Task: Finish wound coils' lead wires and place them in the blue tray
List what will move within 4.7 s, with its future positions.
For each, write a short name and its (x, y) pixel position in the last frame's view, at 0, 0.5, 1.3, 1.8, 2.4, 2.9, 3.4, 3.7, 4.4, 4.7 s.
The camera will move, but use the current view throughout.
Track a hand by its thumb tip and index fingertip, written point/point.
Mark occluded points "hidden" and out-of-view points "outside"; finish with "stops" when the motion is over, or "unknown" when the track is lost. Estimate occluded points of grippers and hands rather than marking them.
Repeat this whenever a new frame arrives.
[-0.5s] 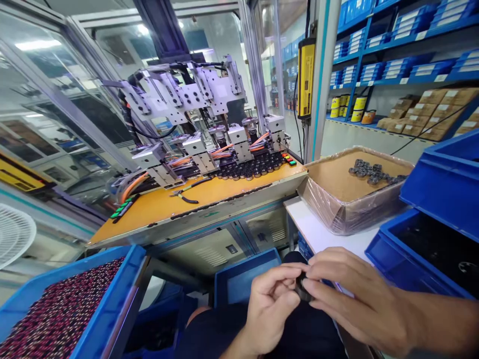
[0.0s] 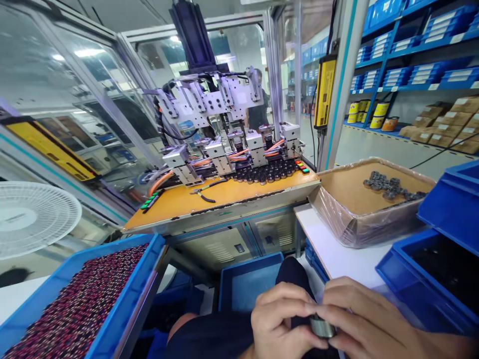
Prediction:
black-handled wire cutters: (204, 191) (204, 191) (204, 191) (204, 191) (150, 186) (141, 160) (141, 104) (155, 122) (160, 133) (161, 135)
black unwound stator core: (323, 326) (248, 345) hidden hidden hidden hidden hidden hidden hidden hidden
left hand: (330, 354)/(323, 311) outside/(241, 311) unknown
right hand: (344, 330)/(320, 320) (251, 358)/(233, 347) (238, 193)/(239, 184) (202, 206)/(198, 191) (156, 191)/(147, 181) (152, 163)/(135, 172) (126, 94)/(138, 110) (137, 121)/(139, 122) (147, 131)/(149, 130) (148, 133)/(149, 131)

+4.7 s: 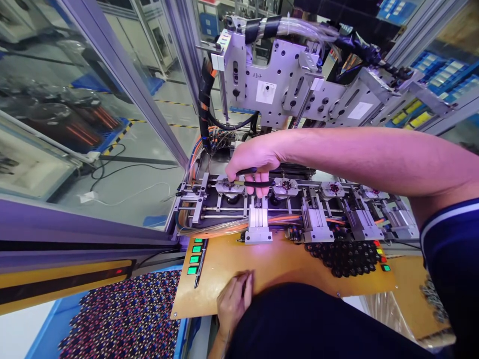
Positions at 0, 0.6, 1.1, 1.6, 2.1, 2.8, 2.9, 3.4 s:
black-handled wire cutters: (247, 179) (313, 169) (315, 181) (314, 181) (323, 181) (382, 187) stops
right hand: (231, 181)/(237, 183) (292, 170)/(299, 179) (302, 183)/(303, 190) (300, 183)/(305, 189) (308, 182)/(308, 188) (359, 190)/(367, 194) stops

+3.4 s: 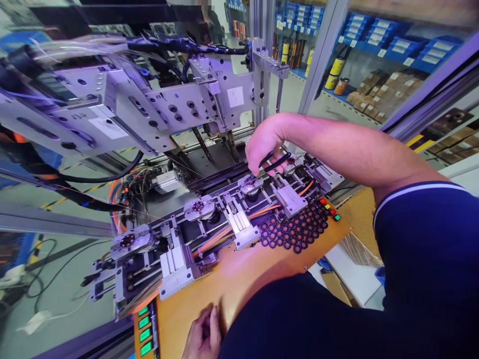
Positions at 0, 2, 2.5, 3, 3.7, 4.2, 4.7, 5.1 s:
black-handled wire cutters: (272, 165) (315, 139) (311, 141) (259, 272) (253, 267) stops
copper-wound stator coil: (128, 240) (128, 240) (128, 240) (128, 240) (128, 240) (134, 234) (87, 247) (208, 302)
copper-wound stator coil: (198, 205) (198, 205) (198, 205) (198, 205) (198, 205) (196, 203) (181, 208) (224, 289)
right hand: (254, 179)/(267, 176) (300, 154)/(307, 149) (298, 156)/(306, 152) (278, 279)/(265, 273) (239, 274)/(243, 264) (195, 221)/(191, 211) (183, 228)/(188, 226) (225, 306)/(228, 304)

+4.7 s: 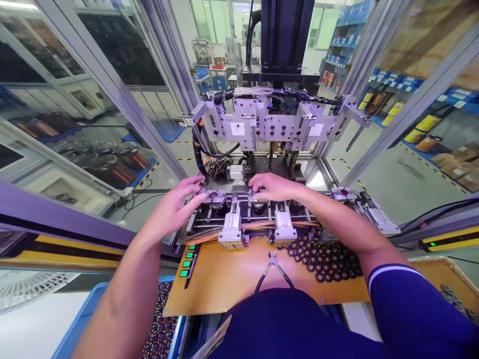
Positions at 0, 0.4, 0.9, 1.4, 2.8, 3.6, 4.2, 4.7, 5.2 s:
copper-wound stator coil: (205, 186) (230, 272) (225, 274) stops
copper-wound stator coil: (253, 189) (244, 270) (233, 277) stops
copper-wound stator coil: (303, 193) (303, 193) (303, 193) (303, 194) (235, 271) (227, 266) stops
copper-wound stator coil: (342, 191) (342, 191) (345, 191) (337, 194) hidden hidden (235, 269) stops
black unwound stator core: hidden hidden hidden hidden (308, 269) (251, 298) (221, 202) (213, 193) (212, 193)
left hand: (206, 198)/(209, 202) (235, 275)/(236, 279) (278, 226)/(279, 220) (303, 203)/(300, 199) (246, 271)/(241, 262) (254, 305)/(254, 285) (213, 275)/(205, 263) (214, 274)/(210, 265) (215, 273)/(211, 265)
right hand: (254, 200)/(256, 201) (245, 280)/(246, 282) (345, 197)/(344, 193) (336, 196)/(339, 194) (306, 273)/(302, 271) (255, 313)/(250, 305) (222, 207)/(220, 210) (214, 195)/(212, 197) (216, 195)/(217, 200)

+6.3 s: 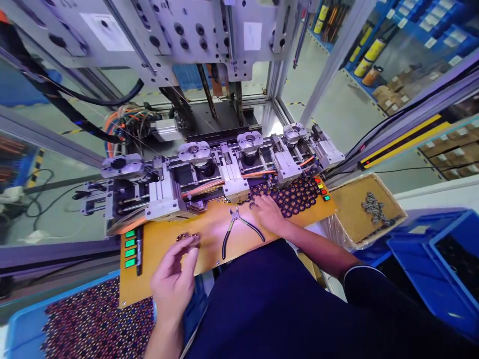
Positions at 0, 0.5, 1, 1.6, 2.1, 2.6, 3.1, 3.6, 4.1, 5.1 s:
black unwound stator core: (254, 204) (206, 248) (183, 143) (190, 145) stops
black unwound stator core: hidden hidden hidden hidden hidden hidden hidden (272, 215) (227, 253) (248, 133)
left hand: (196, 248)/(195, 238) (212, 254)/(207, 241) (165, 251)/(148, 246) (168, 250)/(144, 247) (168, 250)/(150, 247) (169, 250)/(155, 246) (162, 266)/(154, 256) (236, 248)/(235, 239) (233, 256)/(229, 242) (168, 246)/(154, 241)
right hand: (249, 210)/(246, 215) (211, 255)/(205, 256) (190, 147)/(188, 152) (192, 146)/(196, 154) (196, 147)/(197, 153) (207, 153)/(193, 157) (280, 206)/(272, 203) (271, 219)/(266, 221) (233, 259)/(230, 257) (249, 137)/(249, 142)

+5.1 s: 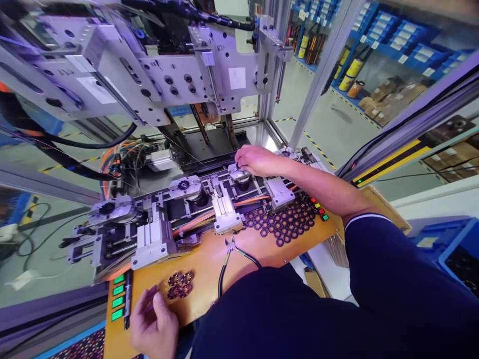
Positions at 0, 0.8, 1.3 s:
left hand: (159, 292)/(145, 286) (158, 294)/(150, 288) (162, 310)/(149, 302)
right hand: (240, 167)/(241, 171) (253, 172)/(240, 173) (262, 215)/(252, 207)

